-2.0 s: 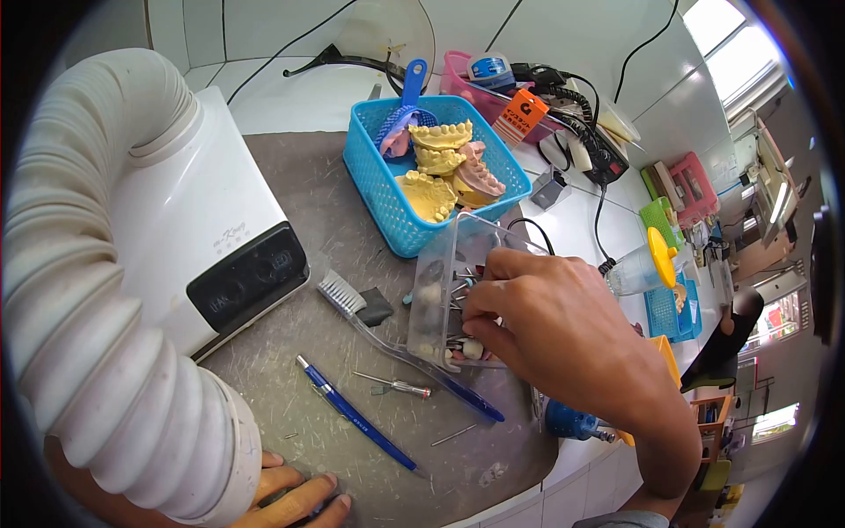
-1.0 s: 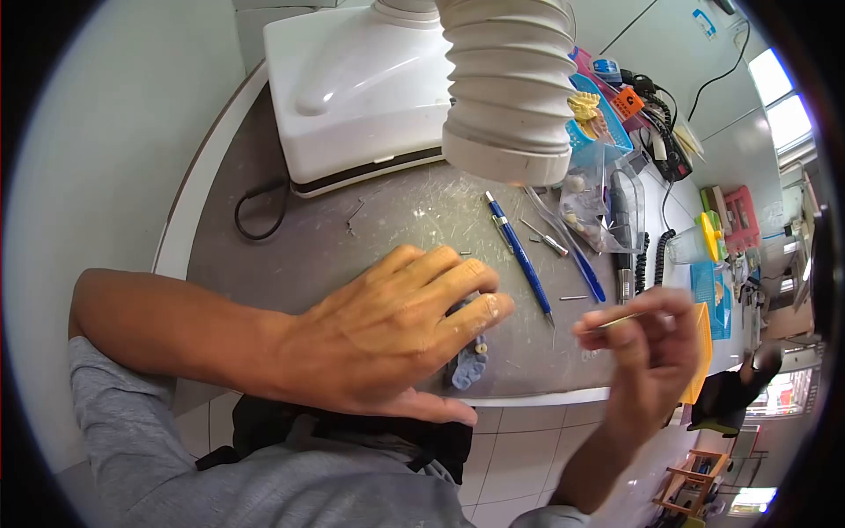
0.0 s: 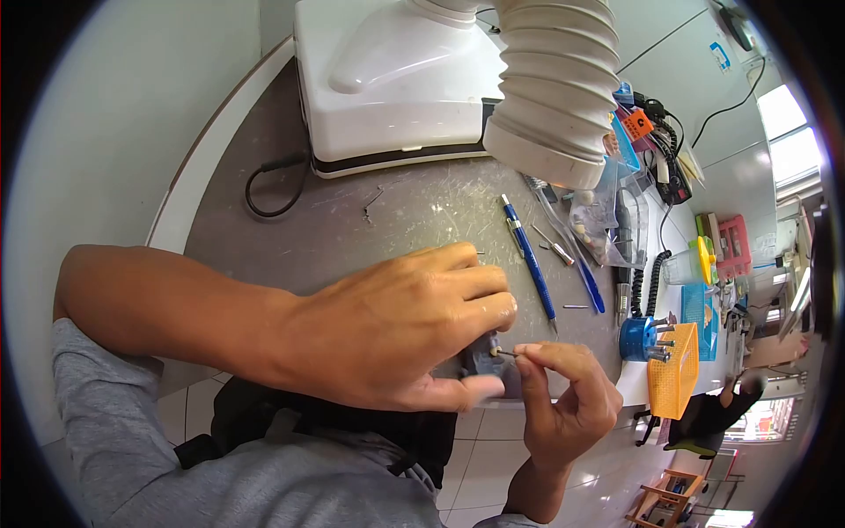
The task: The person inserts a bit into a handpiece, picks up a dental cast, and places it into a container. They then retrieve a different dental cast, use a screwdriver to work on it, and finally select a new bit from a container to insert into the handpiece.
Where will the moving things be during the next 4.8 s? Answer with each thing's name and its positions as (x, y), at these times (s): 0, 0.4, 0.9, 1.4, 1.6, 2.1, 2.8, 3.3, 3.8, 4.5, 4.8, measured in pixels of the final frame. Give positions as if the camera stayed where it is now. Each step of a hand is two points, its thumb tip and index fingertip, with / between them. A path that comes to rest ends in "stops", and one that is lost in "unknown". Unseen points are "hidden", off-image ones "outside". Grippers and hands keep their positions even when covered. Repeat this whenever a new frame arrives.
thin metal screwdriver bit: (508, 354) (507, 361) (505, 363) (506, 360) (504, 361) (504, 360) (507, 360) (515, 338) (522, 315) stops
left hand: (468, 384)/(493, 326) (479, 372)/(489, 349) (475, 369)/(486, 348) (476, 365)/(488, 345) (476, 364)/(488, 347) (477, 366)/(489, 345) (475, 367)/(489, 344) (471, 366)/(490, 341) (474, 362)/(483, 341) (472, 356)/(477, 341) (482, 347)/(494, 328)
right hand: (513, 356)/(533, 345) (506, 361)/(524, 349) (505, 360)/(524, 354) (502, 357)/(521, 350) (502, 356)/(520, 353) (503, 355)/(520, 354) (515, 355)/(531, 352) (550, 314)/(563, 294) (464, 371)/(503, 355) stops

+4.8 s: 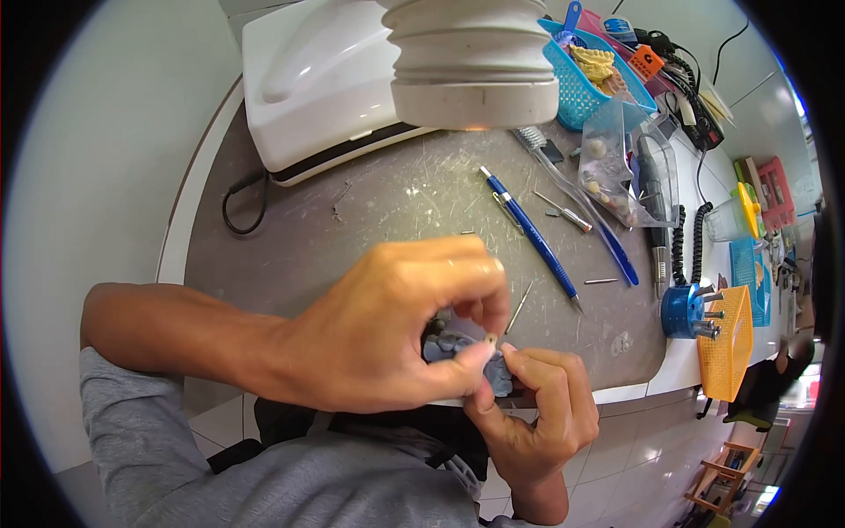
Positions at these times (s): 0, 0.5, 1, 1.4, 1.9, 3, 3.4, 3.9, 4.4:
blue-grey dental cast: (473, 355) (483, 327) (516, 294) (597, 252) (594, 245) stops
small ivory tooth crown: (491, 339) (477, 254) (473, 245) (472, 242) (471, 245) hidden hidden hidden hidden
round blue bur holder: (684, 312) (684, 312) (684, 312) (684, 312) (684, 312) (688, 310) (716, 191) (689, 169) (693, 170)
left hand: (471, 344)/(479, 322) (471, 251)/(483, 241) (464, 233)/(474, 233) (464, 232)/(473, 232) (469, 239)/(476, 235) (457, 253)/(456, 245) (463, 255)/(464, 248) (459, 247)/(463, 243) (438, 267)/(462, 258)
right hand: (466, 367)/(508, 348) (488, 343)/(519, 310) (508, 311)/(541, 281) (598, 273)/(624, 263) (605, 266)/(626, 258) (671, 314)/(729, 298) (710, 187)/(745, 182) (674, 165)/(718, 160) (646, 234)/(665, 248)

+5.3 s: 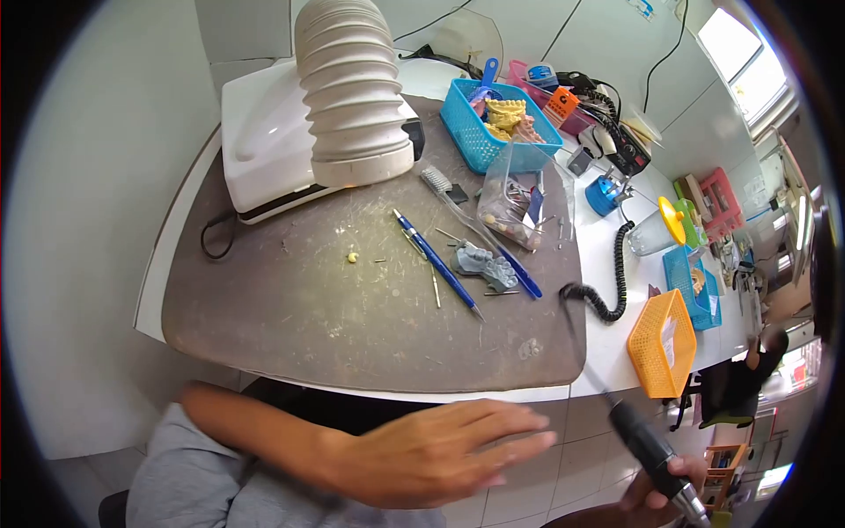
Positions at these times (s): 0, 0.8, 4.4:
black and silver corded handpiece: (656, 458) (587, 390) (544, 432)
thin metal bur: hidden (598, 307) (561, 274)
left hand: (492, 477)/(552, 431) (585, 442)/(587, 398) (534, 469)/(548, 443)
right hand: (685, 513)/(666, 472) (584, 392)/(586, 370) (535, 193)/(535, 186)

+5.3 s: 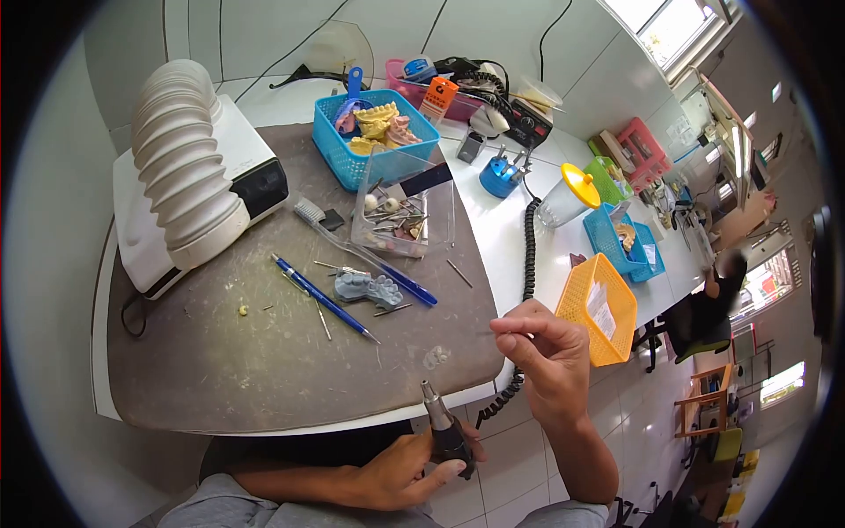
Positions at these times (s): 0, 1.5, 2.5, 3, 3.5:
black and silver corded handpiece: (446, 433) (466, 428) (463, 429) (457, 421) (464, 434)
thin metal bur: (488, 331) hidden (466, 344) (460, 340) (465, 361)
left hand: (459, 462)/(472, 430) (464, 460)/(474, 433) (467, 455)/(479, 436) (465, 452)/(476, 426) (478, 476)/(474, 447)

